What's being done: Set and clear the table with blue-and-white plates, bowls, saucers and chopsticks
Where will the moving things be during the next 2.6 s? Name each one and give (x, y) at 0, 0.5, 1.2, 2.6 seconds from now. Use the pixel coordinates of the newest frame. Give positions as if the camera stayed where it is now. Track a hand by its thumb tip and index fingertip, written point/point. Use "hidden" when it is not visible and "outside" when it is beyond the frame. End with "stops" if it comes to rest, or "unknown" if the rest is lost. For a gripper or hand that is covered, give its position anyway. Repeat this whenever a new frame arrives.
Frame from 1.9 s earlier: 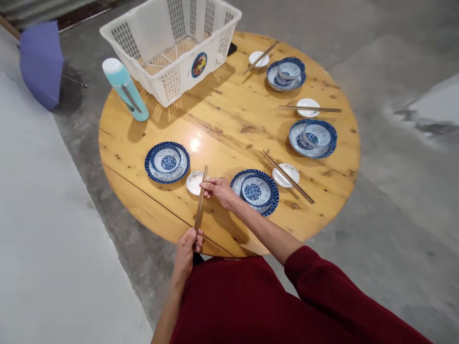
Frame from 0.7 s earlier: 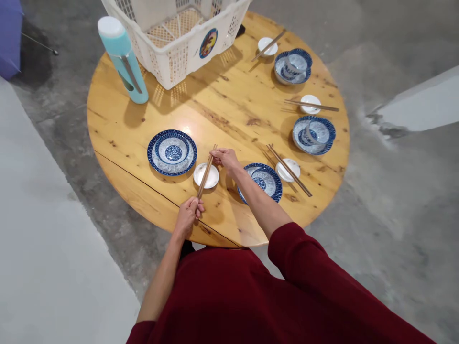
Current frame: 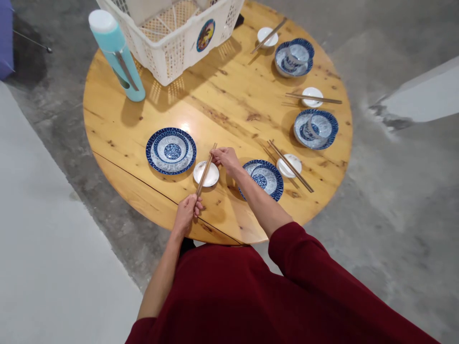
left hand: (198, 193)/(201, 201) (185, 196)/(191, 205) (173, 234)/(178, 236) (223, 270)/(217, 270)
right hand: (208, 150)/(212, 156) (217, 153)/(217, 161) (221, 225)/(214, 226) (265, 288)/(254, 280)

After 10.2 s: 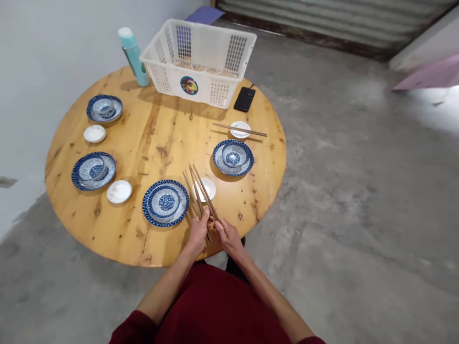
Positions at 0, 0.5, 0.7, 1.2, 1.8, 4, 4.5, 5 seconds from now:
pair of wooden chopsticks: (197, 203) (275, 192) (288, 185) (274, 149) (252, 136) (290, 93) (280, 80) (270, 66)
pair of wooden chopsticks: (197, 203) (275, 192) (288, 185) (274, 149) (252, 136) (290, 93) (280, 80) (270, 66)
pair of wooden chopsticks: (205, 194) (298, 189) (311, 181) (290, 138) (262, 125) (300, 65) (292, 56) (284, 46)
pair of wooden chopsticks: (240, 129) (240, 129) (240, 129) (240, 129) (246, 130) (292, 86) (279, 78) (267, 71)
left hand: (211, 207)/(215, 213) (302, 195)/(296, 203) (310, 185)/(300, 193) (292, 144)/(287, 156) (272, 127)/(266, 138) unknown
right hand: (217, 222)/(215, 229) (298, 219)/(292, 230) (312, 207)/(304, 216) (291, 137)/(283, 136) (265, 139)/(266, 143) (294, 98)/(290, 93) unknown

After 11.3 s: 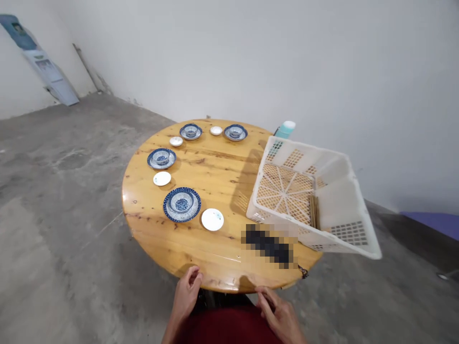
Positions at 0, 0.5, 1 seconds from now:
left hand: (200, 273)/(201, 271) (218, 303)/(214, 298) (206, 315)/(204, 308)
right hand: (256, 293)/(250, 293) (272, 302)/(265, 304) (249, 297)/(244, 299)

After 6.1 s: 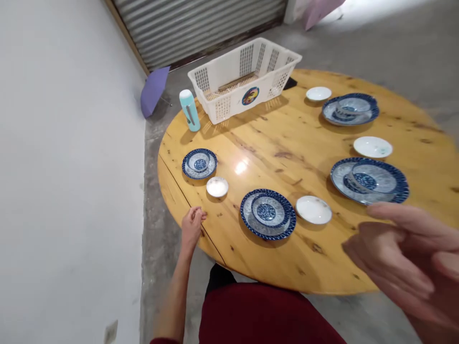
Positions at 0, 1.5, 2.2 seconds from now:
blue-and-white bowl: (199, 162) (280, 196) (277, 198)
left hand: (203, 210)/(204, 209) (261, 194)/(263, 198) (263, 193)/(261, 184)

